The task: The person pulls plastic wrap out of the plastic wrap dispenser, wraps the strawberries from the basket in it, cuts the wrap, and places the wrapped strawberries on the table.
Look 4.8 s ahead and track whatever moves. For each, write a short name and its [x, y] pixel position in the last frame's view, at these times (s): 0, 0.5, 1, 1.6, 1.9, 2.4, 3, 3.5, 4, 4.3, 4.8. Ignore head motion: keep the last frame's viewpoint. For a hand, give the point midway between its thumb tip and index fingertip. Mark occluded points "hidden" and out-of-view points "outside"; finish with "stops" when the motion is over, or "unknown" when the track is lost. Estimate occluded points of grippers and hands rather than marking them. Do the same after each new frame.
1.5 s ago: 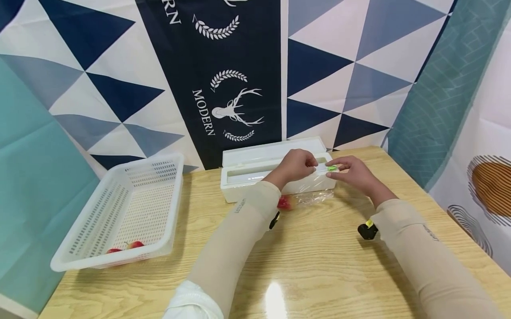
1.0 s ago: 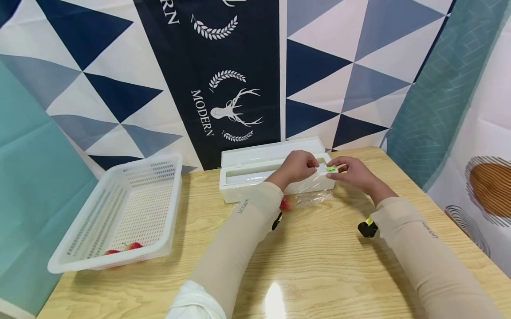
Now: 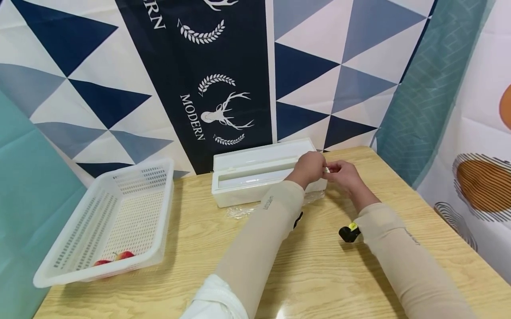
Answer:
clear plastic wrap sheet: [244, 211] [244, 211] [244, 211] [244, 211] [244, 211] [244, 211] [244, 211] [244, 211] [244, 211] [244, 211] [290, 198]
green slide cutter: [326, 170] hidden hidden hidden hidden hidden hidden hidden [214, 188] stops
left hand: [332, 171] [329, 171] [322, 172] [320, 173] [321, 174] [291, 175] [237, 186] [222, 189] [222, 186] [231, 189] [288, 207]

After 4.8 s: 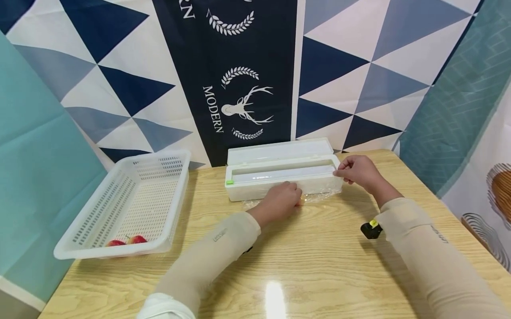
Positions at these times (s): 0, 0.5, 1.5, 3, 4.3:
red strawberry: hidden hidden [294, 211] [292, 244] [290, 243]
clear plastic wrap sheet: [308, 196] [311, 200] [288, 210] [280, 238] [284, 234]
left hand: [305, 205] [303, 203] [277, 220] [258, 248] [244, 220]
right hand: [345, 172] [344, 170] [316, 215] [323, 246] [344, 214]

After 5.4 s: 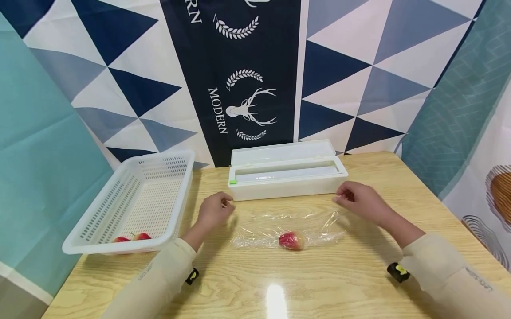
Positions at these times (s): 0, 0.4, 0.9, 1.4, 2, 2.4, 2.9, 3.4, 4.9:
red strawberry: [291, 241] [291, 241] [293, 244] [293, 237] [289, 230] [290, 225] [290, 221] [289, 224] [279, 200]
clear plastic wrap sheet: [287, 229] [291, 224] [292, 236] [292, 233] [292, 230] [293, 226] [291, 222] [292, 225] [279, 199]

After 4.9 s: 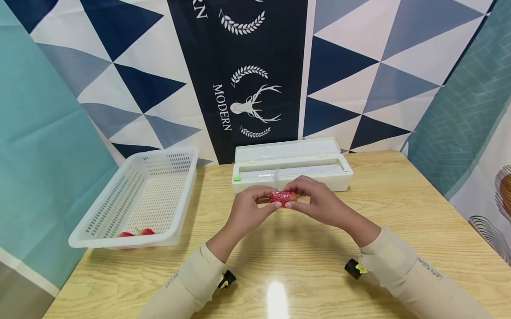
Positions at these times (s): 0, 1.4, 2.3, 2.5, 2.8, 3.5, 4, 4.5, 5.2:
red strawberry: [283, 198] [275, 201] [286, 206] [285, 200] [281, 195] [291, 197] [291, 200] [284, 198] [265, 206]
clear plastic wrap sheet: [283, 197] [287, 204] [290, 206] [289, 198] [286, 190] [291, 196] [291, 199] [284, 198] [265, 206]
left hand: [288, 198] [291, 198] [295, 203] [296, 199] [293, 193] [293, 192] [293, 199] [288, 195] [268, 204]
right hand: [293, 201] [298, 203] [302, 198] [302, 186] [307, 184] [301, 195] [298, 198] [300, 195] [300, 202]

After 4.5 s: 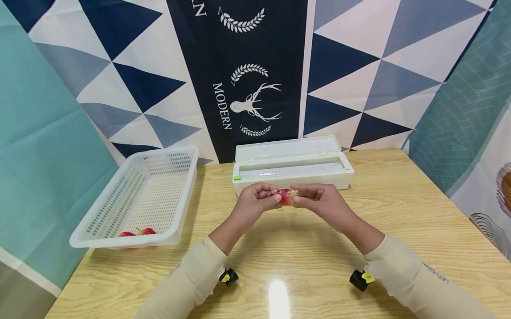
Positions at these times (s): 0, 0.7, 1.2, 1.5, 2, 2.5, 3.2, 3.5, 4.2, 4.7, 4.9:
red strawberry: [285, 197] [266, 205] [220, 204] stops
clear plastic wrap sheet: [285, 197] [266, 205] [220, 204] stops
left hand: [289, 194] [269, 203] [224, 202] [221, 202] [222, 200] [228, 195] [243, 179] [255, 173] [265, 168] [269, 172] [268, 170]
right hand: [300, 194] [301, 201] [320, 197] [325, 195] [324, 196] [319, 200] [342, 170] [349, 167] [339, 166] stops

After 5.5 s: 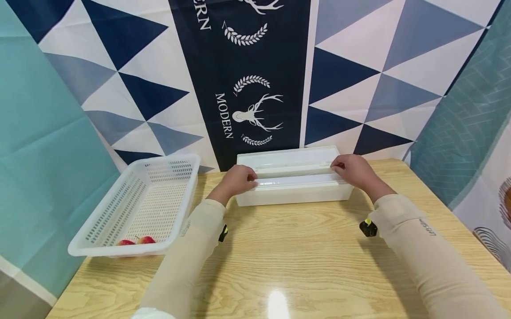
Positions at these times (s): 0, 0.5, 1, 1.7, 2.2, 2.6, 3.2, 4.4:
clear plastic wrap sheet: [294, 178] [293, 176] [294, 174] [295, 166] [296, 161] [296, 156] [295, 149] [298, 145]
left hand: [265, 182] [262, 173] [262, 167] [259, 155] [259, 145] [258, 137] [256, 125] [251, 126]
right hand: [341, 169] [342, 168] [344, 163] [347, 151] [349, 142] [352, 135] [354, 121] [374, 123]

